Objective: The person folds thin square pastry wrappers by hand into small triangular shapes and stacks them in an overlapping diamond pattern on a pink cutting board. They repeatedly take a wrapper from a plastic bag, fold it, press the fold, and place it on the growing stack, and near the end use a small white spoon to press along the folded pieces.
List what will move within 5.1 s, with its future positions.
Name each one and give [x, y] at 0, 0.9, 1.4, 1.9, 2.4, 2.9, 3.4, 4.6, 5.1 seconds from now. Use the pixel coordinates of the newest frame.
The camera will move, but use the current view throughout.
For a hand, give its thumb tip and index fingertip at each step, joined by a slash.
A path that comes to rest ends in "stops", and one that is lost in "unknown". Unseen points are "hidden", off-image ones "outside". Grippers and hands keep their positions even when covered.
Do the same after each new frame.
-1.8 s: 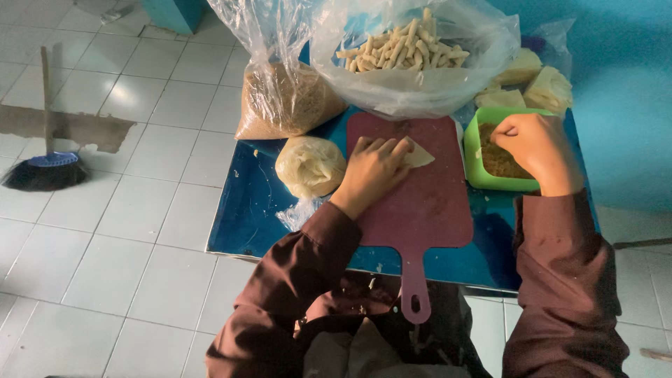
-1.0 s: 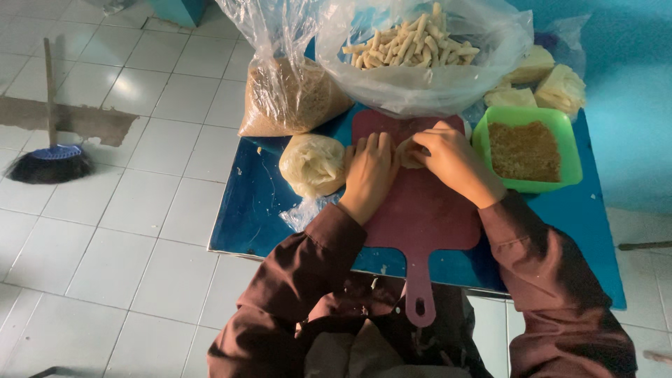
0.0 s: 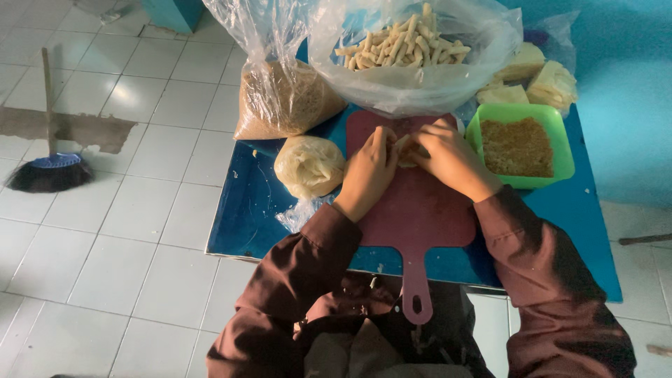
left hand: [397, 147]/[390, 138] [397, 146]/[397, 139] [402, 152]/[400, 140] [403, 154]/[404, 140] [404, 155]/[405, 141] [405, 154]/[406, 140] [397, 150]/[396, 139] [399, 150]/[398, 140] [400, 153]/[399, 145]
right hand: [407, 158]/[406, 147] [418, 150]/[421, 145] [434, 152]/[438, 147] [429, 152]/[436, 145] [428, 155]/[437, 146] [415, 145]/[418, 133] [412, 153]/[412, 146] [413, 150]/[417, 142] [411, 158]/[415, 149]

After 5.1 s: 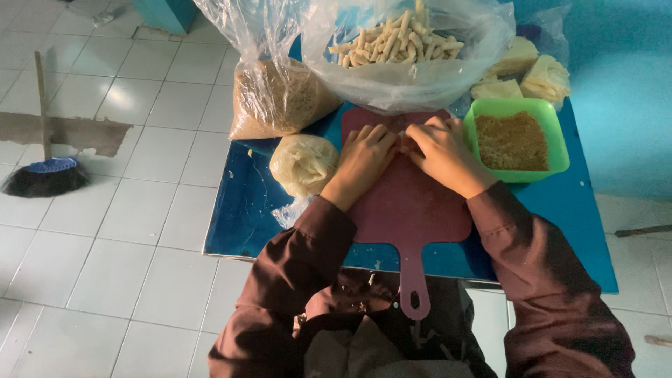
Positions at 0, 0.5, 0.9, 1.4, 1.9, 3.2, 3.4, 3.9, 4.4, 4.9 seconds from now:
thin pastry wrapper: [402, 142] [406, 137] [403, 134] [403, 132] [396, 127] hidden hidden hidden hidden hidden
small stack of pastry wrappers: hidden hidden hidden hidden hidden hidden hidden hidden [543, 93] [558, 81]
left hand: [396, 150]/[395, 142] [398, 143]/[399, 134] [396, 156]/[399, 128] [394, 155]/[398, 127] [378, 137]/[383, 121] [397, 160]/[406, 137] [403, 174]/[414, 152] [409, 193]/[422, 168] [406, 189]/[421, 166] [411, 184]/[423, 163]
right hand: [407, 155]/[411, 146] [413, 147]/[411, 139] [413, 151]/[410, 142] [412, 135]/[407, 128] [402, 130]/[402, 124] [517, 141]/[530, 143] [508, 145]/[510, 135] [539, 122]/[531, 115] [540, 81]/[535, 67] [566, 57]/[568, 50]

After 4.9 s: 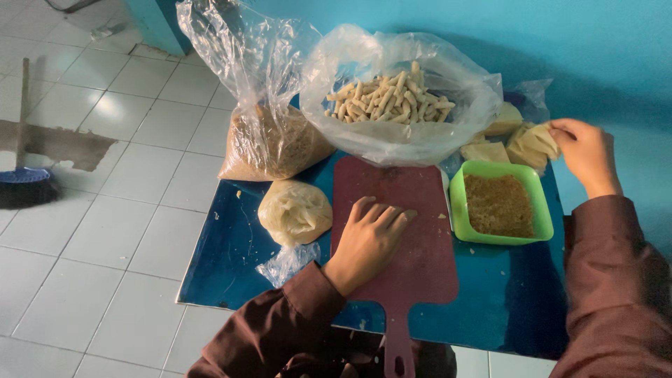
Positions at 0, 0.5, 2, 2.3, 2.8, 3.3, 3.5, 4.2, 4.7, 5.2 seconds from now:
small stack of pastry wrappers: [539, 141] [536, 139] [482, 148] [390, 188] [388, 206] [389, 213] [388, 217] [389, 220] [385, 222] [388, 238]
left hand: [399, 231]/[412, 211] [400, 233]/[413, 213] [415, 228]/[430, 211] [378, 190]/[388, 169] [373, 195]/[387, 186] [378, 211]/[386, 196] [384, 215]/[389, 196] [383, 215]/[389, 199] [376, 207]/[382, 203] [388, 212]/[395, 214]
right hand: [546, 120]/[547, 114] [548, 121]/[542, 124] [495, 128]/[505, 109] [404, 187]/[398, 172] [402, 190]/[401, 181] [400, 202]/[399, 197] [395, 207]/[391, 197] [395, 206]/[398, 203] [403, 205]/[403, 201] [410, 195]/[407, 193]

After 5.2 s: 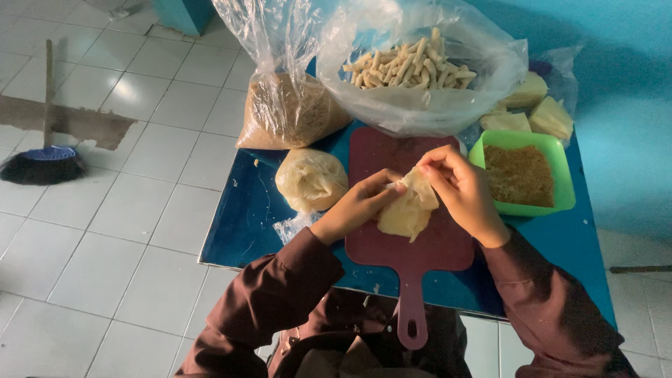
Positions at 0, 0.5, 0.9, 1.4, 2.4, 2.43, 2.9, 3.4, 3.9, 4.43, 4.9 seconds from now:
small stack of pastry wrappers: [402, 212] [401, 207] [399, 203] [397, 200] [374, 213] [372, 214] stops
torn pastry wrapper: [419, 187] [415, 180] [410, 180] [416, 172] [405, 173] [403, 172] [400, 164] [398, 163] [402, 172] [406, 172] [427, 157]
left hand: [403, 186]/[409, 189] [401, 190]/[404, 179] [403, 195]/[402, 174] [400, 198]/[400, 175] [400, 185]/[409, 180] [399, 184]/[408, 178] [394, 178]/[402, 170] [391, 178]/[402, 170] [392, 184]/[399, 175] [379, 183]/[390, 171] [382, 184]/[391, 176]
right hand: [426, 169]/[422, 167] [432, 161]/[430, 160] [426, 167]/[427, 162] [437, 162]/[440, 158] [419, 174]/[418, 167] [419, 174]/[417, 166] [413, 182]/[404, 168] [414, 182]/[398, 168] [422, 172]/[421, 163] [437, 160]/[439, 148] [444, 154]/[443, 143]

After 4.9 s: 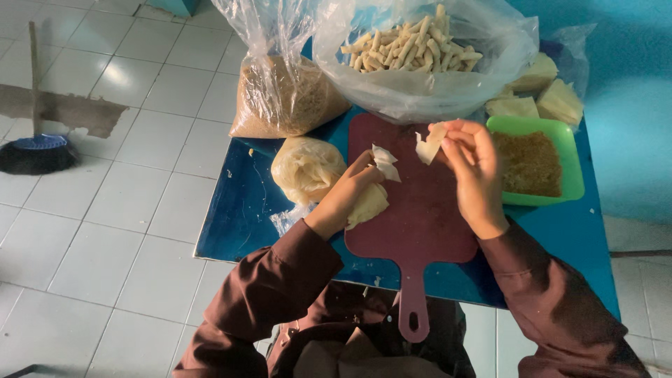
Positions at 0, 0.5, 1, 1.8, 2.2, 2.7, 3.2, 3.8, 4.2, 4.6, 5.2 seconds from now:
small stack of pastry wrappers: [368, 203] [366, 203] [366, 202] [362, 196] [367, 206] [371, 207] [375, 208] [373, 209] [370, 184] [394, 172] [398, 178]
torn pastry wrapper: [428, 144] [398, 159] [390, 163] [411, 172] [405, 179] [402, 177] [401, 179] [402, 183] [417, 172] hidden hidden
left hand: [382, 172]/[391, 164] [383, 173]/[389, 166] [382, 171]/[393, 165] [384, 174]/[382, 154] [393, 184]/[391, 175] [395, 185]/[386, 166] [391, 185]/[382, 173] [383, 184]/[378, 162] [389, 176]/[380, 146] [390, 171]/[387, 152] [387, 169]/[398, 158]
right hand: [446, 141]/[446, 129] [419, 160]/[413, 144] [404, 178]/[401, 151] [424, 155]/[419, 149] [413, 167]/[408, 157] [415, 167]/[409, 157] [411, 168]/[410, 155] [412, 172]/[404, 163] [432, 168]/[428, 157] [530, 89]/[515, 80] [407, 170]/[412, 156]

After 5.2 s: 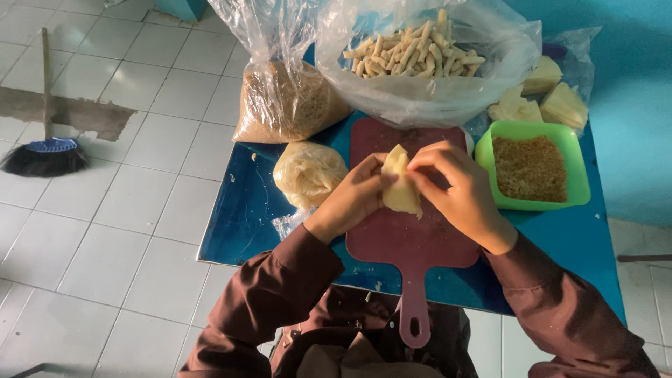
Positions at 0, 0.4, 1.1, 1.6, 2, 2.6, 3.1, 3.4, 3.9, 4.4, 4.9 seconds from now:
small stack of pastry wrappers: [400, 182] [389, 178] [397, 176] [396, 167] [398, 174] [382, 176] [378, 174] [386, 182] [389, 181] [392, 179] [396, 177]
thin pastry wrapper: hidden hidden hidden hidden [417, 174] [439, 157] [410, 159] [409, 158] [409, 156] [398, 162] [418, 157]
left hand: [389, 173]/[401, 162] [387, 176]/[393, 158] [386, 167]/[393, 160] [384, 169]/[391, 153] [389, 176]/[395, 156] [371, 169]/[381, 157] [374, 171]/[380, 155] [384, 185]/[387, 157] [388, 191]/[396, 161] [390, 191]/[397, 168] [389, 186]/[403, 158]
right hand: [409, 174]/[414, 160] [430, 155]/[431, 153] [519, 94]/[522, 96] [406, 194]/[409, 175] [425, 166]/[424, 165] [471, 136]/[461, 133] [430, 150]/[424, 141] [427, 164]/[435, 157] [427, 155]/[432, 150] [421, 169]/[422, 164] [439, 155]/[447, 153]

